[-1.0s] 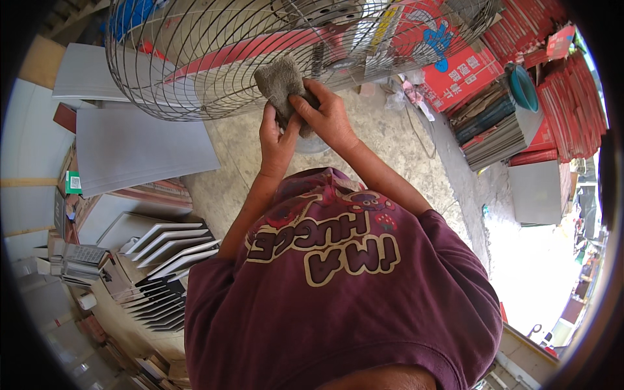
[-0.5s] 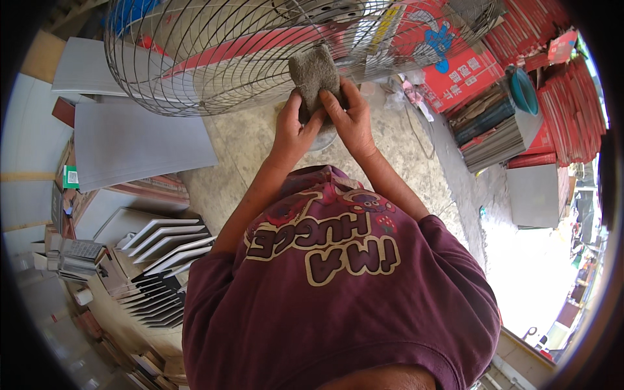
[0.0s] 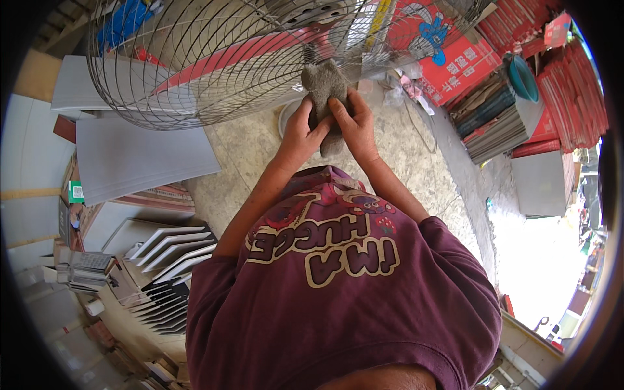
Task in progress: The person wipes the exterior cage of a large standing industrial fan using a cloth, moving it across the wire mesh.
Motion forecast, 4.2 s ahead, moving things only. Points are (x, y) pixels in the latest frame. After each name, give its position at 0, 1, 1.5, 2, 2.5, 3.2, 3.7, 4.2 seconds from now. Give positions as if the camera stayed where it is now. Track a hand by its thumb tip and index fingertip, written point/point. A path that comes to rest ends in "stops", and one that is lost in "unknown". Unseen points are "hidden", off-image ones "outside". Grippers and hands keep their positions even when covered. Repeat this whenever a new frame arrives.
grey-brown cleaning cloth: (326, 97) (343, 88) (375, 77) (369, 99) (355, 107) (339, 95) (309, 131) (289, 141)
left hand: (331, 118)/(321, 97) (347, 105)/(339, 90) (374, 96)/(368, 75) (367, 111)/(364, 93) (357, 119)/(351, 107) (348, 124)/(341, 111) (319, 148)/(313, 138) (296, 153)/(293, 146)
right hand: (331, 101)/(334, 92) (348, 89)/(349, 83) (381, 77)/(379, 71) (379, 91)/(377, 88) (365, 93)/(360, 93) (348, 95)/(347, 90) (318, 132)/(318, 126) (296, 145)/(297, 134)

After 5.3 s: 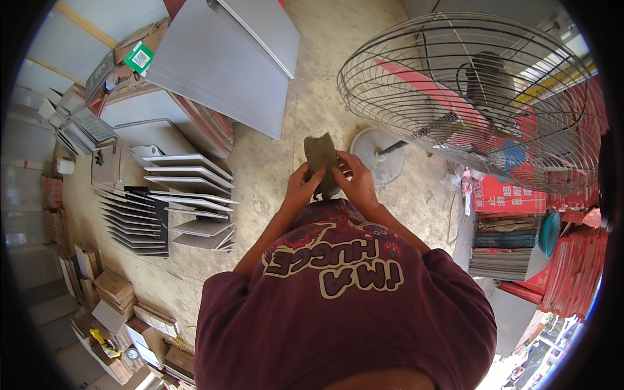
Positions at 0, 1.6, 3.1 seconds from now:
grey-brown cleaning cloth: (322, 162) (278, 122) (247, 48)
left hand: (322, 172)/(324, 164) (276, 131)/(279, 125) (245, 46)/(245, 45)
right hand: (336, 170)/(338, 154) (289, 128)/(291, 113) (300, 68)/(306, 60)

